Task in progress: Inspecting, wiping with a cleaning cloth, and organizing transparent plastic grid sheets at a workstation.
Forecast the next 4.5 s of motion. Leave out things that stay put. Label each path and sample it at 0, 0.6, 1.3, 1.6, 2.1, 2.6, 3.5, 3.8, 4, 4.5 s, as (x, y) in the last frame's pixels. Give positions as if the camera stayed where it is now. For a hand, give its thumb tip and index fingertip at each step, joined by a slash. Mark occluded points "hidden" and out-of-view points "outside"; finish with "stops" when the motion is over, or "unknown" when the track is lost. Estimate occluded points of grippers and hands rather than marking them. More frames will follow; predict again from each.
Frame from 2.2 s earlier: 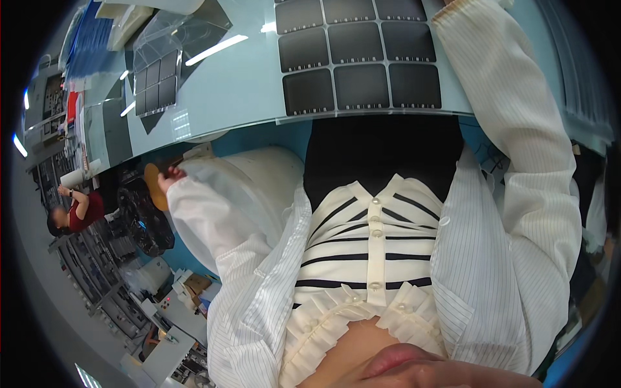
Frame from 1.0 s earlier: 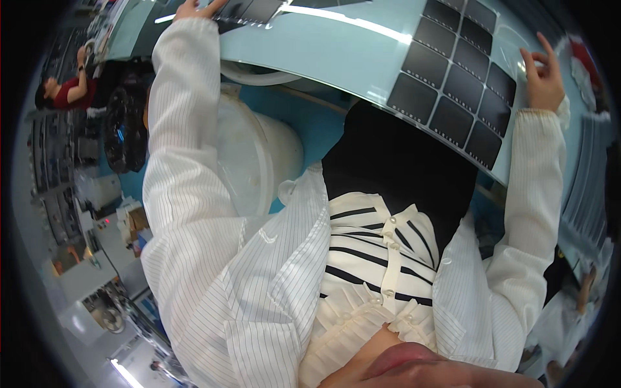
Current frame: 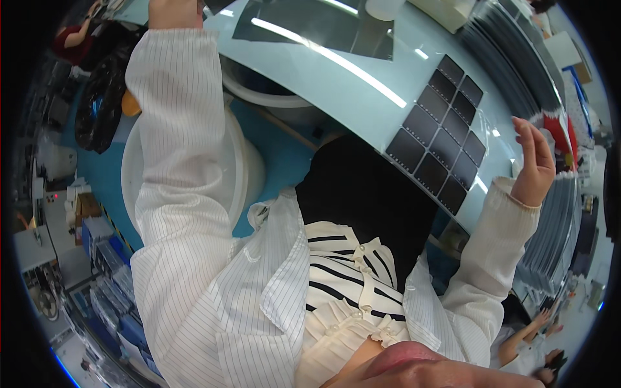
partly filled clear plastic panel sheet: (215, 5) (435, 93) (414, 110) (407, 96) (326, 26) (367, 43) (445, 110) (433, 114) (418, 106) (299, 13)
small dark rectangular panel: hidden (515, 104) (488, 143) (478, 184) (480, 126) (472, 120) (470, 131) stops
small dark rectangular panel: hidden hidden hidden hidden (379, 35) (423, 58) (510, 157) (486, 172) (473, 179) (491, 128)
left hand: outside (493, 97)/(505, 62) (444, 158)/(483, 160) (410, 72)/(429, 58) outside outside (500, 93)/(492, 49) (498, 158)/(499, 104) (462, 87)/(452, 56) outside
right hand: (523, 129)/(517, 120) (469, 130)/(528, 72) (457, 173)/(502, 109) (460, 207)/(500, 150) (475, 139)/(487, 120) (471, 131)/(476, 124) (440, 183)/(480, 114) (435, 197)/(458, 126) (441, 206)/(466, 126) (471, 164)/(496, 129)

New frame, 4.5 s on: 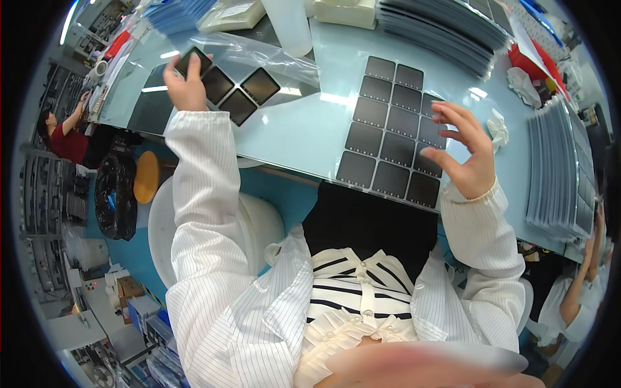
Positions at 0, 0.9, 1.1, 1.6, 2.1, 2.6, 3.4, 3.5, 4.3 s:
partly filled clear plastic panel sheet: (243, 80) (255, 76) stops
small dark rectangular panel: (433, 107) (433, 85) (433, 84) (431, 84) (436, 91) stops
crumpled white cleaning cloth: (498, 130) (498, 130) (498, 130) (498, 130) (498, 130) (498, 137) (398, 142) (377, 144) (370, 132)
left hand: (197, 56)/(182, 57) (378, 65)/(379, 58) (373, 67)/(379, 60) (371, 73)/(378, 60) (364, 70)/(377, 61) (361, 64)/(375, 54) (372, 61)/(384, 51) (365, 63)/(377, 53) (363, 49)/(375, 51)
right hand: (431, 151)/(439, 104) (438, 96)/(438, 87) (438, 97)/(437, 88) (437, 98)/(437, 86) (499, 119)/(511, 111) (503, 134)/(510, 126) (419, 123)/(420, 110) (393, 146)/(393, 134) (377, 119)/(380, 109)

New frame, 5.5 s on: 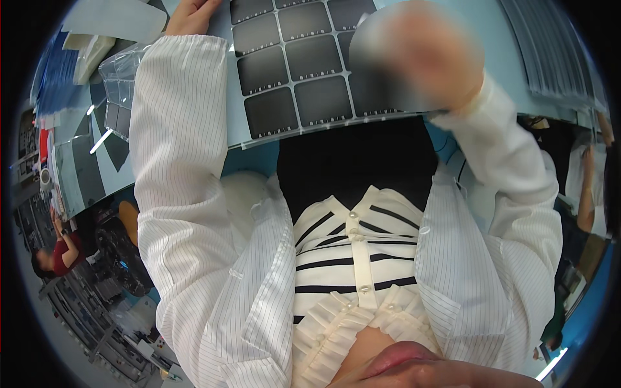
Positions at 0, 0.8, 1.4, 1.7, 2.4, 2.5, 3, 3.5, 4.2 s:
crumpled white cleaning cloth: (367, 34) (312, 4) (264, 61) (259, 61) outside (224, 29) (223, 26) (270, 80) (252, 93)
left hand: outside (223, 0)/outside outside outside outside outside outside outside outside
right hand: (389, 70)/(376, 50) (339, 31)/(323, 11) (306, 37)/(285, 29) (309, 50)/(289, 39) (258, 9)/outside (248, 13)/outside (246, 27)/(234, 13) (319, 61)/(300, 45) (301, 78)/(289, 61)

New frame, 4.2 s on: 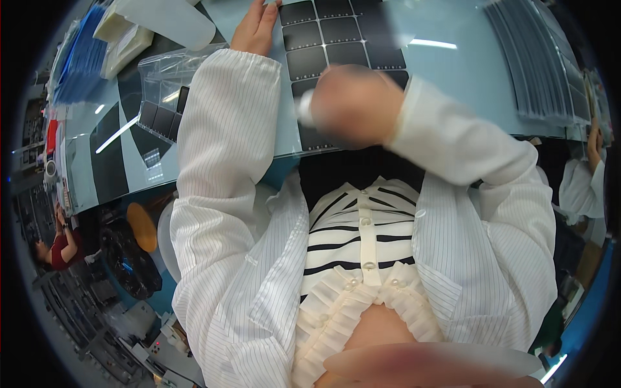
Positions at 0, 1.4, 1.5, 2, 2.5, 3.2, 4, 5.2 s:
clear grid sheet of dark panels: (343, 54) (343, 54) (343, 54) (343, 54) (349, 58) (496, 38) (557, 54) (562, 44)
small dark rectangular panel: (374, 26) (374, 26) (374, 26) (374, 26) (374, 26) outside hidden hidden
small dark rectangular panel: (367, 7) (367, 7) (367, 7) (367, 7) (367, 7) outside hidden hidden
crumpled white cleaning cloth: (308, 108) (442, 2) (447, 7) stops
left hand: outside (278, 6)/outside (279, 13)/outside (279, 30)/outside (278, 31)/outside (262, 14)/(265, 6) (261, 19)/(266, 9) (290, 17)/(290, 6)
right hand: (343, 101)/(337, 86) (440, 5)/outside (451, 23)/(460, 7) (452, 116)/(437, 103) (415, 121)/(410, 106) (558, 107)/(567, 83) (594, 115)/(595, 116) unknown

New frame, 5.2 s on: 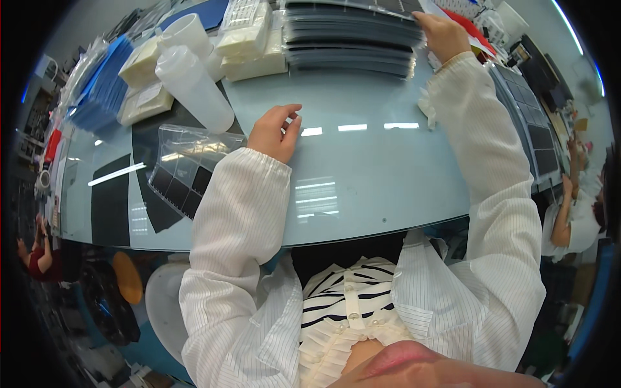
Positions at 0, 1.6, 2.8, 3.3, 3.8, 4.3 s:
clear grid sheet of dark panels: (364, 5) (357, 169) (368, 172) (370, 174) (374, 176) (374, 181)
left hand: (297, 120)/(298, 109) (308, 130)/(311, 116) (291, 139)/(305, 113) (288, 142)/(305, 113) (284, 141)/(304, 109) (279, 140)/(291, 108)
right hand: (422, 22)/(419, 11) (410, 138)/(413, 154) (430, 166)/(430, 175) (429, 168)/(431, 177) stops

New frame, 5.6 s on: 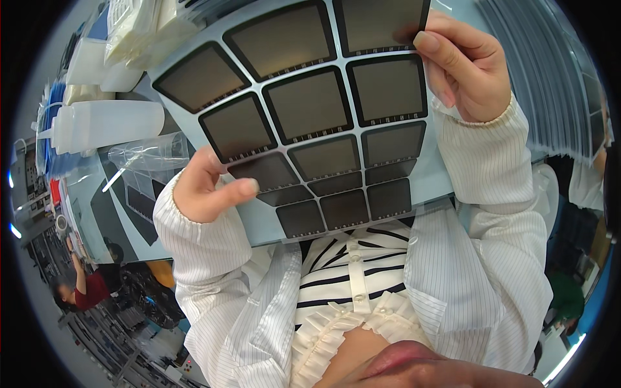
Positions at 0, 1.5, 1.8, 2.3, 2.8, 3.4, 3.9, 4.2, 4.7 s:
clear grid sheet of dark panels: (325, 157) (331, 163) (336, 160) (335, 160) (356, 115) (348, 113) (341, 117) (332, 118) (338, 115)
left hand: (243, 178)/(256, 161) (259, 204)/(257, 198) (261, 206)/(253, 200) (265, 210)/(249, 205) (275, 204)/(259, 204) (268, 199)/(264, 204) (262, 202)/(262, 204) (255, 204)/(255, 203) (252, 201)/(256, 199)
right hand: (429, 36)/(405, 25) (458, 44)/(425, 22) (459, 35)/(429, 19) (461, 35)/(430, 13) (495, 21)/outside (491, 25)/(462, 3) (484, 18)/(458, 9) (492, 6)/(477, 12) (506, 10)/(513, 24)

